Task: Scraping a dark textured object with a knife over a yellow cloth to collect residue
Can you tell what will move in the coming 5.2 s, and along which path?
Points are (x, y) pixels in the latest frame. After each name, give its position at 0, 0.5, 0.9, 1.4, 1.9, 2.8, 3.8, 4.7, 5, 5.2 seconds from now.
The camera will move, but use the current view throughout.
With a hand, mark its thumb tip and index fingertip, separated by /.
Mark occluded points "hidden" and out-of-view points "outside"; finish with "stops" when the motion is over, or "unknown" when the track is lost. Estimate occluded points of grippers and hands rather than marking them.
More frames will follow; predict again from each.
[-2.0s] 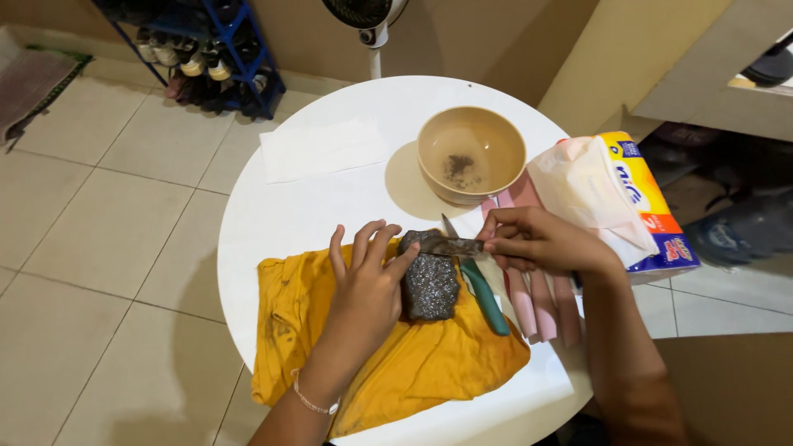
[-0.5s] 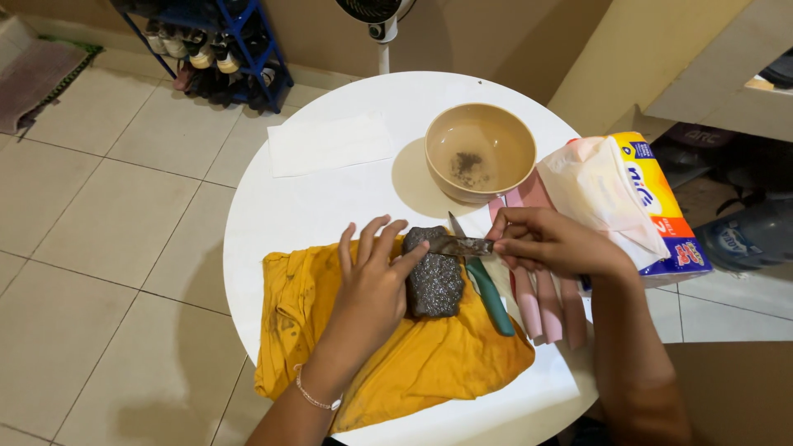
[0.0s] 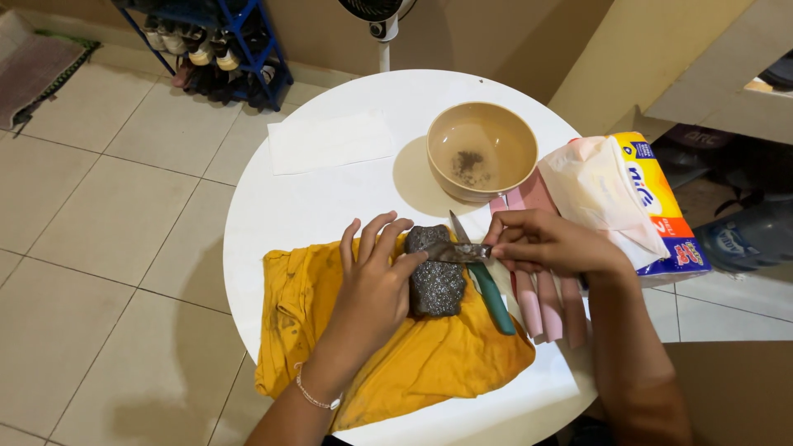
dark-bladed knife with dark handle: (484, 251) (481, 253) (483, 241) (483, 240) (479, 247) (478, 244) (483, 234) (480, 253) stops
left hand: (401, 269)/(425, 262) (401, 262)/(414, 231) (441, 320)/(408, 231) stops
right hand: (496, 255)/(492, 254) (494, 255)/(491, 254) (493, 240)/(490, 239) (496, 241)/(491, 239) (492, 247)/(489, 247) (490, 245)/(489, 246) (495, 238)/(488, 238) (490, 253)/(489, 249) (491, 251)/(490, 250) (490, 255)/(488, 257)

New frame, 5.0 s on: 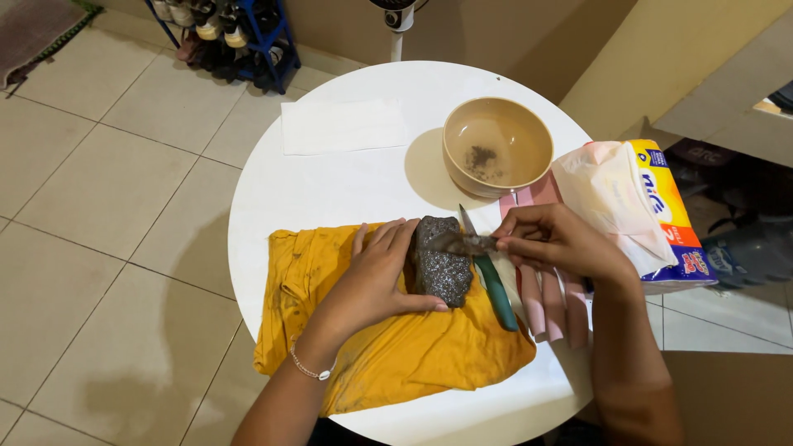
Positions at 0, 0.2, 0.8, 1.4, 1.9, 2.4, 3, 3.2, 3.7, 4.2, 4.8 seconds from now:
dark-bladed knife with dark handle: (489, 244) (488, 250) (488, 249) (496, 230) (490, 243) (508, 237) (491, 263) (491, 264) (492, 266) (492, 266) (489, 259)
left hand: (447, 311)/(420, 223) (447, 310)/(420, 222) (446, 311)/(419, 222) (445, 310)/(419, 223) (446, 309)/(420, 221) (429, 239)/(427, 198) (426, 243)/(422, 236) (424, 241)/(422, 239) (419, 235)/(420, 232) (416, 234)/(416, 234) (405, 220)/(402, 216)
right hand: (501, 245)/(500, 245) (499, 250)/(497, 252) (502, 245)/(498, 246) (510, 234)/(503, 233) (503, 242)/(498, 244) (514, 231)/(500, 243) (494, 256)/(482, 271) (495, 257)/(482, 273) (495, 257)/(487, 276) (494, 258)/(481, 274) (492, 270)/(478, 257)

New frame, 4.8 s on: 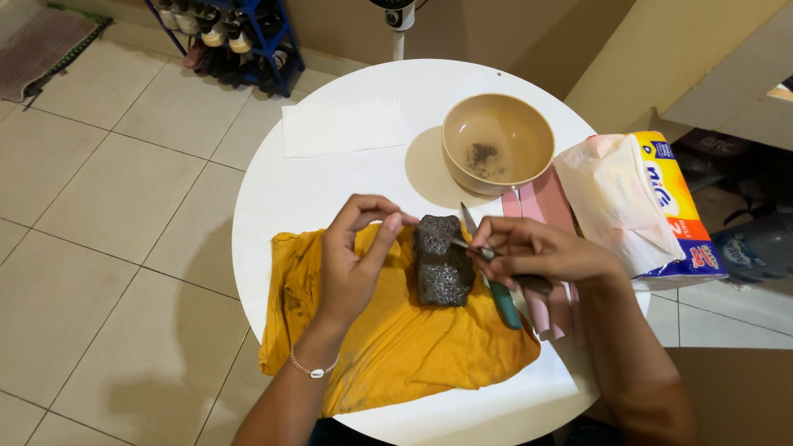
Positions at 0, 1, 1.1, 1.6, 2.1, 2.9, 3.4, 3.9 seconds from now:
dark-bladed knife with dark handle: (488, 256) (476, 251) (476, 247) (473, 248) (475, 242) (475, 247) (476, 248) (474, 241)
left hand: (399, 219)/(397, 215) (422, 231)/(401, 202) (430, 246)/(405, 207) (435, 242)/(418, 211) (439, 239)/(423, 208) (443, 246)/(424, 206) (431, 249)/(412, 252) (424, 241)/(407, 245)
right hand: (491, 267)/(477, 255) (480, 260)/(483, 246) (478, 255)/(481, 241) (476, 258)/(478, 244) (476, 254)/(479, 239) (479, 257)/(480, 242) (477, 258)/(479, 241) (473, 252)/(475, 237)

